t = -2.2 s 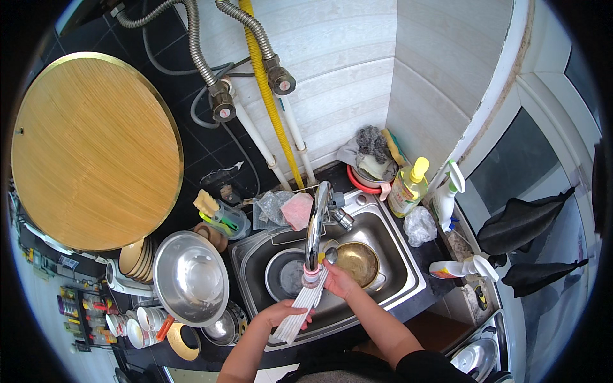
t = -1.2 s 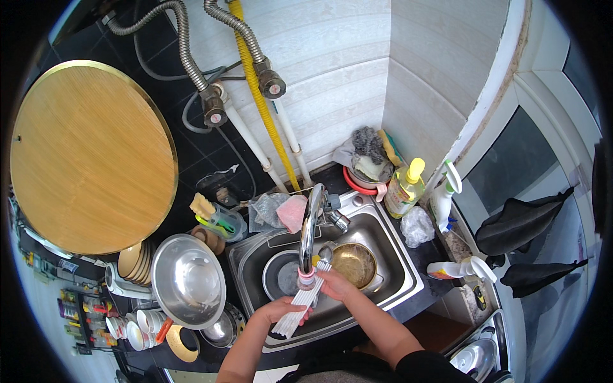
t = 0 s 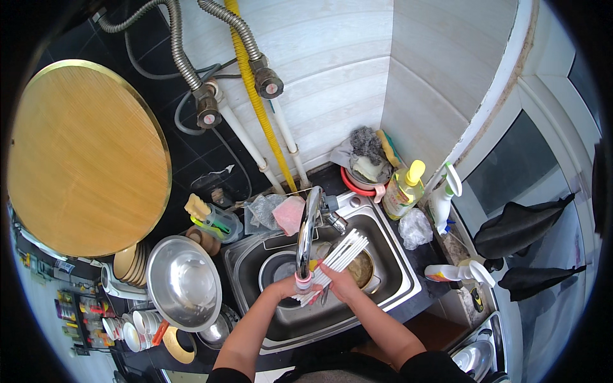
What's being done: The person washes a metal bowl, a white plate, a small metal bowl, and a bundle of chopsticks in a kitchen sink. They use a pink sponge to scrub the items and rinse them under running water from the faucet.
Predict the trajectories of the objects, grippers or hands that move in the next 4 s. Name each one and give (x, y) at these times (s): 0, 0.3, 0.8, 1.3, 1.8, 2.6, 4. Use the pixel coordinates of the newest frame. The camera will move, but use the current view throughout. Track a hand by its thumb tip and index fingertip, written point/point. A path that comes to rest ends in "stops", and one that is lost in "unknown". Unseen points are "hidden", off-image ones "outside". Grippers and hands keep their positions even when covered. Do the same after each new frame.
bundle of white chopsticks: (330, 266) (346, 256) (355, 265) (356, 269) (356, 271) (356, 257) (309, 288)
metal spoon: (326, 288) (336, 276) (341, 277) (345, 278) (347, 280) (347, 271) hidden
left hand: (322, 285)/(320, 286) (310, 274)/(313, 273) (316, 263)/(319, 256) (309, 257)/(318, 258) (313, 259)/(315, 268) (312, 258)/(320, 258) (303, 309)/(307, 310)
right hand: (325, 263)/(318, 262) (341, 251)/(334, 249) (356, 255)/(351, 252) (358, 260)/(353, 258) (358, 262)/(351, 259) (356, 249)/(350, 246) (316, 268)/(313, 261)

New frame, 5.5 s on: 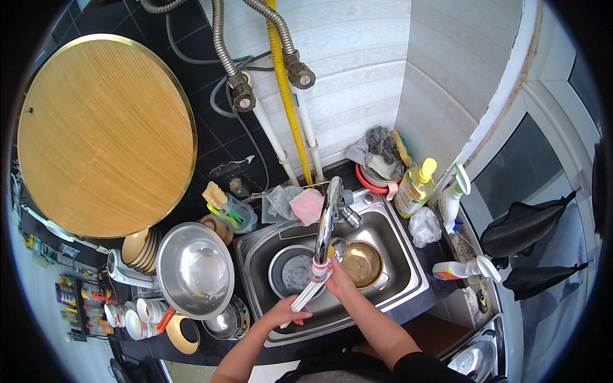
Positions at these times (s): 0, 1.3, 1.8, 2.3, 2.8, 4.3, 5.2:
bundle of white chopsticks: (308, 292) (312, 283) (316, 281) (314, 279) (323, 267) (363, 264) (367, 264)
metal spoon: (336, 259) (333, 278) (338, 273) (337, 269) (347, 266) (389, 262) (392, 262)
left hand: (309, 314)/(308, 306) (304, 312)/(300, 306) (304, 290)/(305, 294) (304, 294)/(305, 293) (298, 273)/(300, 275) (326, 256)/(328, 261) (329, 259)/(331, 259)
right hand: (334, 254)/(321, 255) (320, 263)/(316, 266) (329, 257)/(328, 261) (328, 256)/(325, 260) (339, 249)/(336, 256) (381, 253)/(382, 255) (386, 253)/(380, 257)

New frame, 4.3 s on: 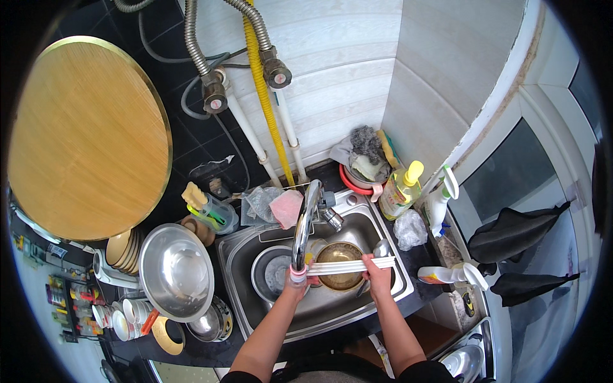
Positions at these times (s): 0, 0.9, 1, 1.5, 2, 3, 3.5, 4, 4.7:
bundle of white chopsticks: (347, 267) (351, 268) (350, 269) (355, 266) (353, 268) (294, 279) (288, 285) stops
metal spoon: (374, 266) (376, 266) (375, 267) (381, 265) (378, 267) (334, 276) (321, 275) stops
left hand: (309, 259)/(311, 263) (312, 261)/(314, 262) (319, 264)/(316, 261) (313, 259)/(319, 260) (307, 253)/(312, 262) (249, 277)/(257, 286) (244, 289)/(253, 296) (246, 293)/(254, 298) (252, 297)/(256, 297)
right hand: (365, 257)/(366, 259) (370, 257)/(365, 260) (369, 257)/(363, 261) (377, 253)/(372, 258) (372, 255)/(368, 261) (326, 262)/(323, 263) (315, 263)/(312, 261) stops

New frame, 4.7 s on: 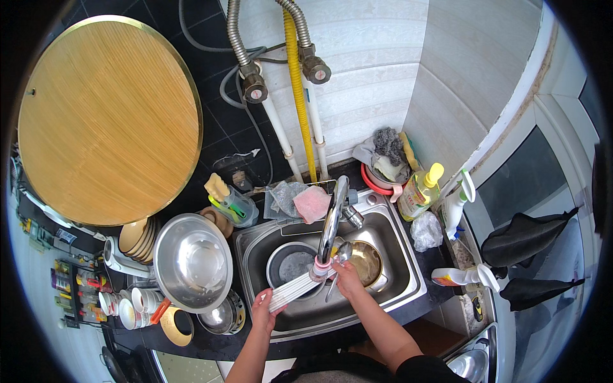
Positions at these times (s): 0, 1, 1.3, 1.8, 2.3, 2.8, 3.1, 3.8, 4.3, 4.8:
bundle of white chopsticks: (306, 282) (304, 282) (303, 282) (308, 280) (324, 270) (367, 264) (370, 261) (308, 268) (290, 283) (307, 275)
metal spoon: (338, 270) (336, 269) (333, 270) (336, 274) (354, 272) (396, 268) (397, 268) (340, 270) (322, 285) (336, 271)
left hand: (267, 291)/(271, 292) (267, 292)/(268, 294) (264, 292)/(267, 293) (273, 286)/(274, 282) (274, 269)/(289, 264) (314, 256)/(330, 255) (319, 249)/(334, 247) (253, 263)/(274, 261) (239, 287)/(256, 284) (262, 276)/(274, 273)
right hand: (333, 260)/(328, 255) (329, 262)/(326, 255) (328, 262)/(324, 256) (332, 261)/(328, 256) (353, 255)/(348, 250) (398, 250)/(394, 245) (403, 251)/(398, 244) (340, 253)/(333, 248) (323, 261)/(310, 260) (335, 258)/(327, 255)

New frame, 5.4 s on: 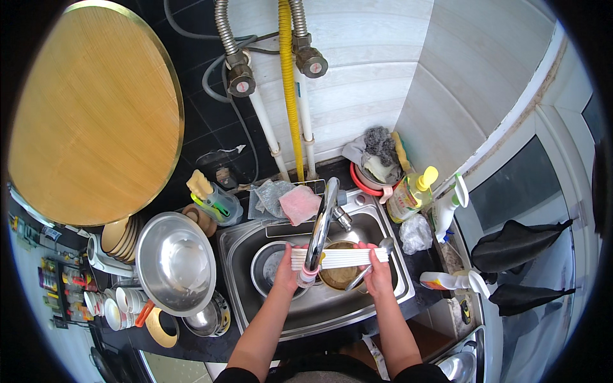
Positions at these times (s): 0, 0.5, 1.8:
bundle of white chopsticks: (338, 258) (340, 256) (352, 263)
left hand: (288, 245)/(301, 247) (290, 241)/(305, 244) (296, 264)/(306, 262)

